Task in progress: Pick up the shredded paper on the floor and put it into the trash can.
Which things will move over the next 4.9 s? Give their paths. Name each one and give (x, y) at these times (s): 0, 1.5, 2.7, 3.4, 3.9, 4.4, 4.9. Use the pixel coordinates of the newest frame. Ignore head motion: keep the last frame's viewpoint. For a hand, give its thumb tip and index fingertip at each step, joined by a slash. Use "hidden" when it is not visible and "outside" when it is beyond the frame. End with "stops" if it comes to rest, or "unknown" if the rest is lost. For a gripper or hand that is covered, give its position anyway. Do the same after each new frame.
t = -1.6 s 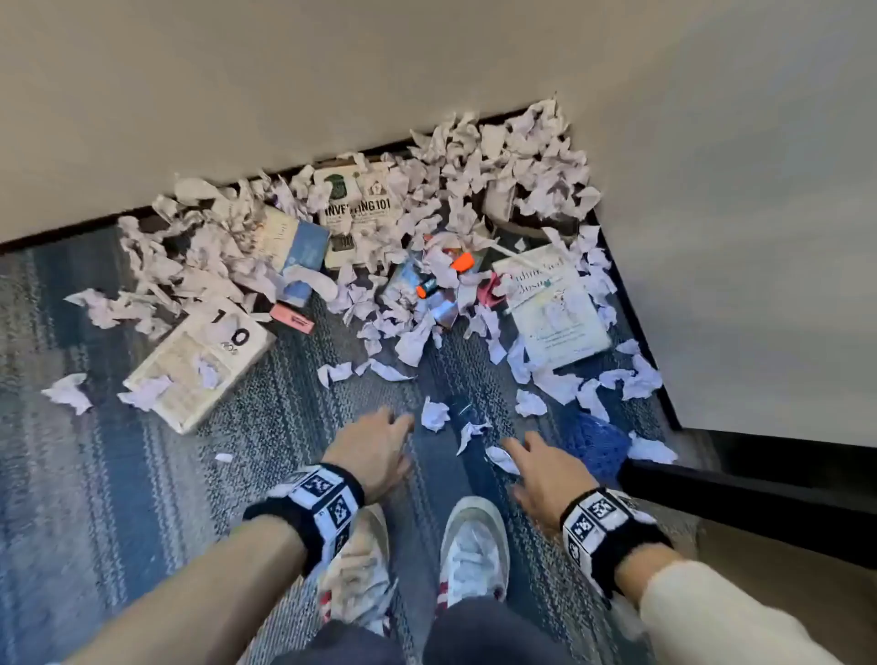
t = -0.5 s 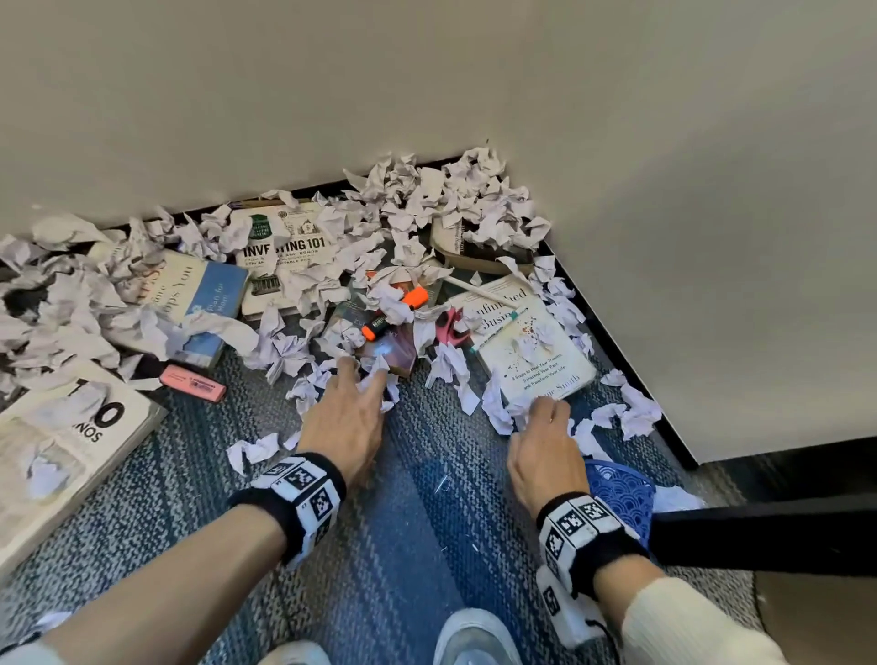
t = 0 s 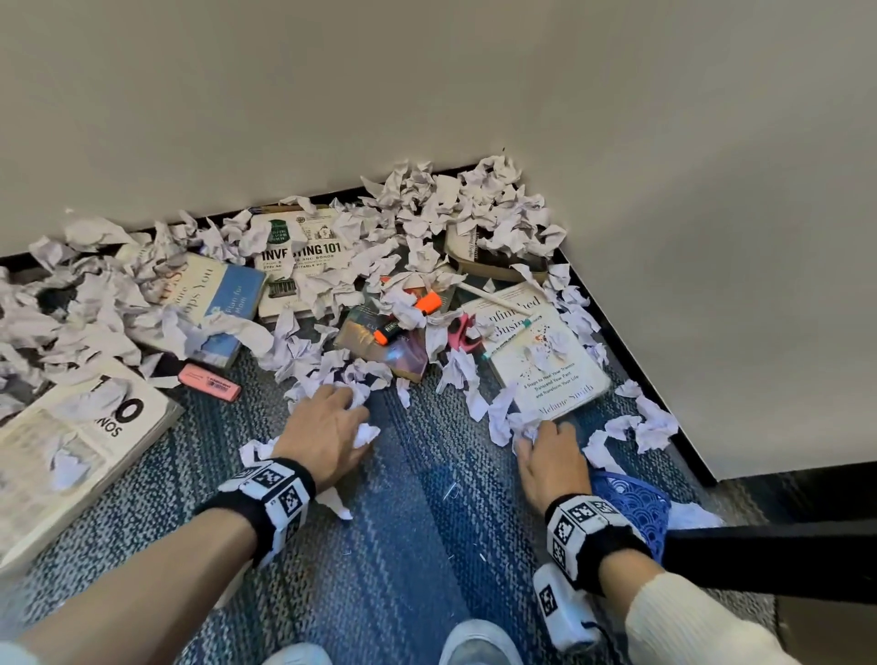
beige plastic trash can: (829, 633) (829, 633) (829, 633) (829, 633) outside outside outside
handful of white paper scraps: (354, 404) (381, 398) (669, 489) outside hidden hidden hidden
left hand: (375, 440)/(358, 422) (377, 398)/(321, 348) (647, 465)/(606, 446) outside outside outside (768, 496)/(742, 477)
right hand: (525, 434)/(539, 437) (398, 426)/(399, 376) (671, 526)/(668, 475) outside outside outside outside

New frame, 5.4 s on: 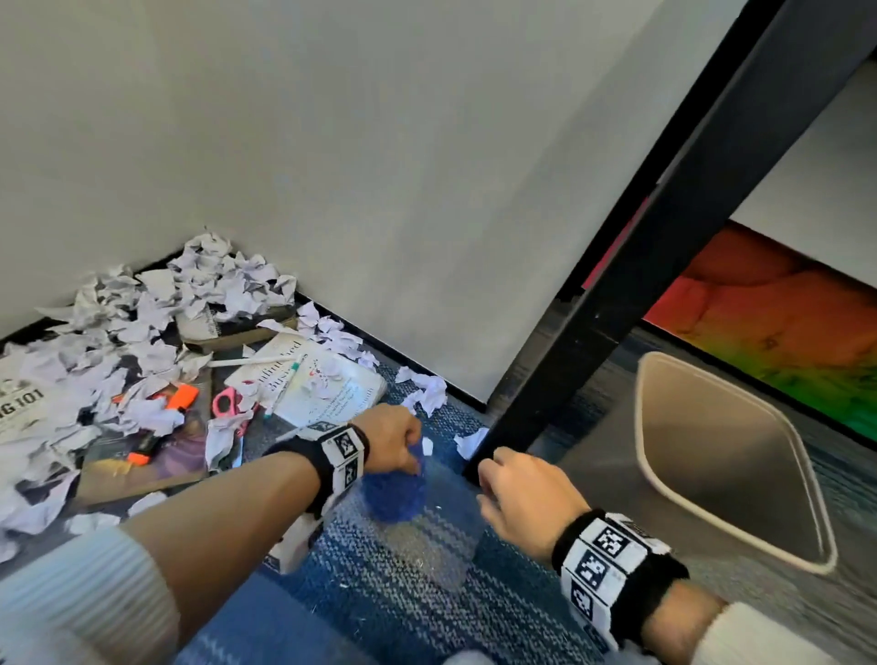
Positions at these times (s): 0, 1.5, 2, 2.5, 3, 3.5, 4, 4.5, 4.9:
blue mesh pen cup: (395, 487) (270, 480) stops
handful of white paper scraps: (425, 391) (421, 393) (406, 394) (409, 387) (412, 379) (411, 372) (321, 388) (348, 354) (344, 349)
left hand: (413, 471)/(400, 455) (388, 446)/(387, 442) (368, 386)/(360, 380) (374, 366)/(344, 353) (354, 361)/(351, 350) (323, 315)/(307, 319) (274, 341)/(284, 319) (297, 330)/(304, 313) (310, 333)/(314, 319)
right hand: (476, 491)/(486, 483) (437, 424)/(435, 406) (410, 390)/(417, 369) (417, 404)/(420, 393) (389, 388)/(401, 375) (409, 379)/(401, 371) (310, 392)/(322, 379) (349, 363)/(342, 346) (355, 361)/(356, 352)

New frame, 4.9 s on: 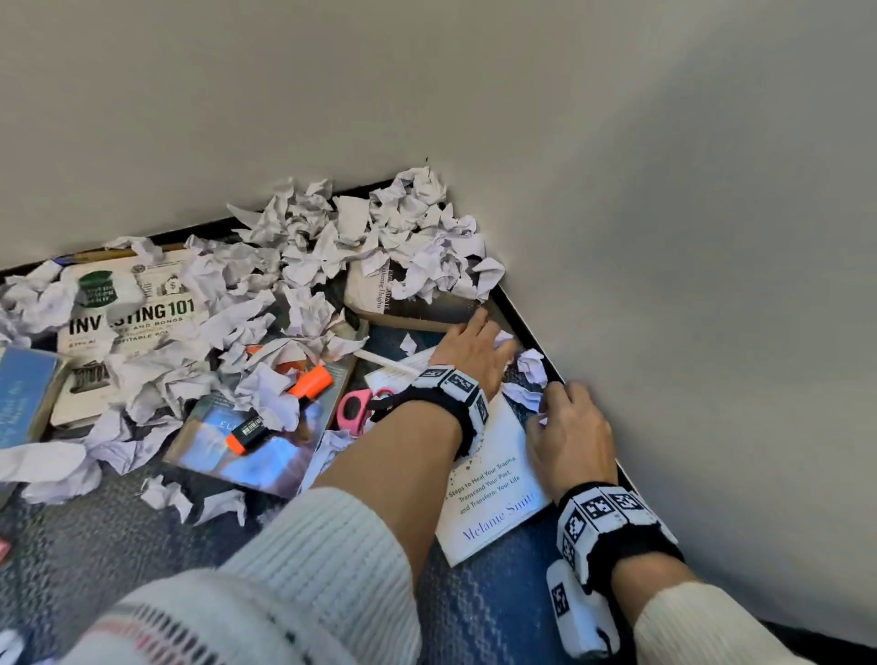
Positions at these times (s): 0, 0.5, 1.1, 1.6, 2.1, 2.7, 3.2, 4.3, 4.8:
handful of white paper scraps: (528, 391) (513, 395) (557, 444) hidden hidden hidden hidden hidden hidden
left hand: (495, 354)/(506, 333) (490, 388)/(497, 379) (503, 394)/(526, 355) unknown
right hand: (538, 426)/(546, 413) (515, 418)/(514, 399) (555, 454)/(566, 450) unknown

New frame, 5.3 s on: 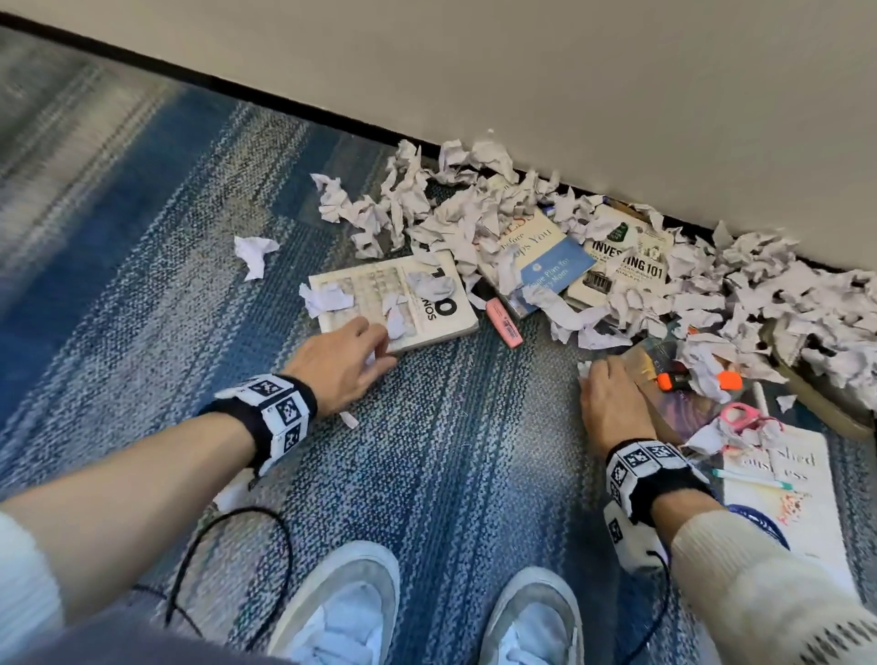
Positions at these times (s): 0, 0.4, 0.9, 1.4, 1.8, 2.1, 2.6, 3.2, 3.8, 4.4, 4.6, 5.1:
handful of white paper scraps: (370, 359) (354, 407) (319, 348) (287, 294) (263, 254) (323, 306) (358, 271) (389, 245) (361, 194) (429, 212) (424, 207) (346, 198)
left hand: (397, 360)/(377, 353) (346, 416)/(339, 398) (103, 331)/(115, 326) (204, 236)/(192, 247) (288, 245)/(260, 241) (298, 231)/(290, 257) (370, 257)/(349, 262) (394, 245)/(370, 200) (353, 173)/(346, 161) (393, 179)/(392, 166) (387, 187)/(384, 179) (346, 161)/(324, 158)
right hand: (600, 407)/(596, 397) (589, 402)/(581, 390) (526, 283)/(526, 297) (405, 249)/(414, 235) (365, 300)/(402, 288) (407, 300)/(402, 281) (407, 228)/(424, 223) (387, 232)/(385, 197) (418, 159)/(429, 170) (421, 207)/(425, 188) (420, 199)/(424, 182) (442, 178)/(450, 171)

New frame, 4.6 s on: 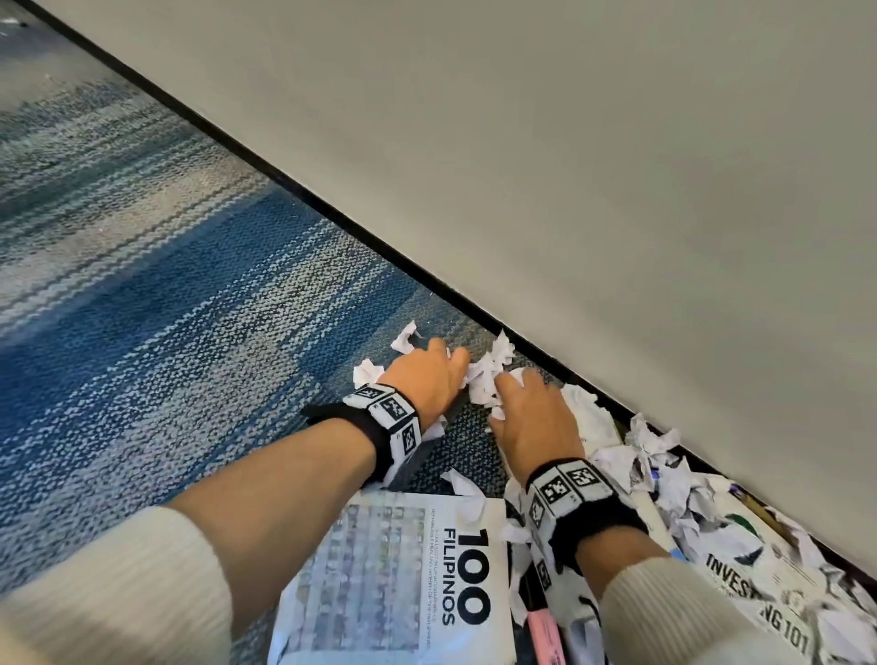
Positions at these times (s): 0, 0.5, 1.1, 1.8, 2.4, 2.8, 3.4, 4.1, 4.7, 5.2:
handful of white paper scraps: (486, 377) (401, 338) (464, 431) outside hidden hidden hidden hidden hidden hidden
left hand: (450, 375)/(451, 361) (412, 338)/(389, 315) (452, 442)/(439, 413) unknown
right hand: (487, 409)/(499, 387) (527, 415)/(540, 406) (516, 457)/(534, 440) unknown

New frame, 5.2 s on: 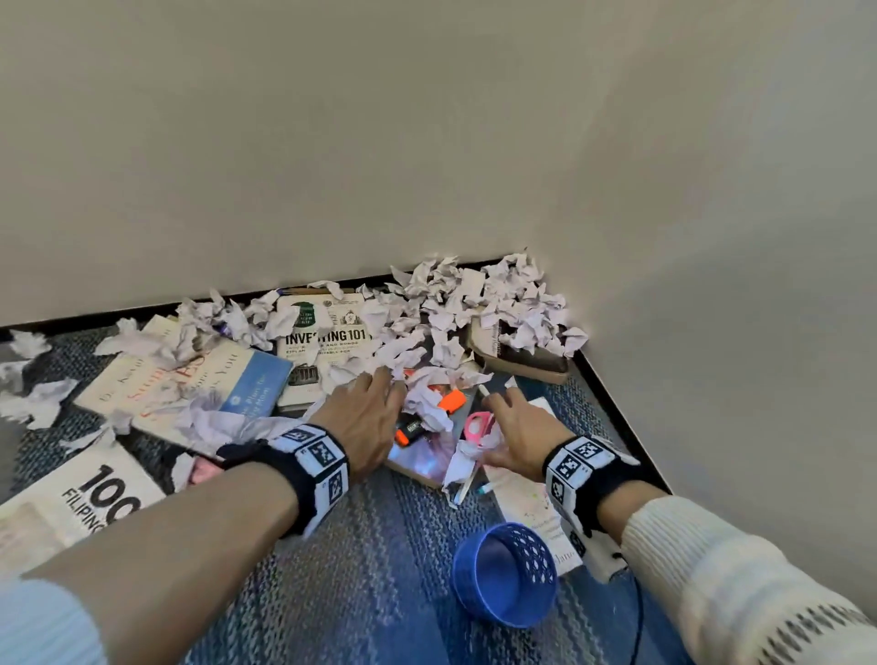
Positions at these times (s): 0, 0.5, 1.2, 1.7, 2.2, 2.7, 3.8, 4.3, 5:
handful of white paper scraps: (425, 400) (430, 409) (475, 477) (451, 419) (400, 438) (403, 352) (347, 373) (199, 419) (205, 431)
left hand: (404, 425)/(401, 379) (438, 427)/(419, 397) (483, 485)/(458, 462) (450, 426)/(441, 410) (425, 445)/(402, 416) (403, 393)/(424, 351) (336, 385)/(327, 374) (196, 438)/(170, 411) (204, 454)/(199, 377)
right hand: (478, 458)/(488, 406) (486, 426)/(496, 426) (510, 388)/(510, 377) (534, 407)/(543, 409) (505, 449)/(515, 450) (480, 359)/(484, 354) (392, 326)/(410, 346) (261, 453)/(300, 398) (296, 440)/(290, 412)

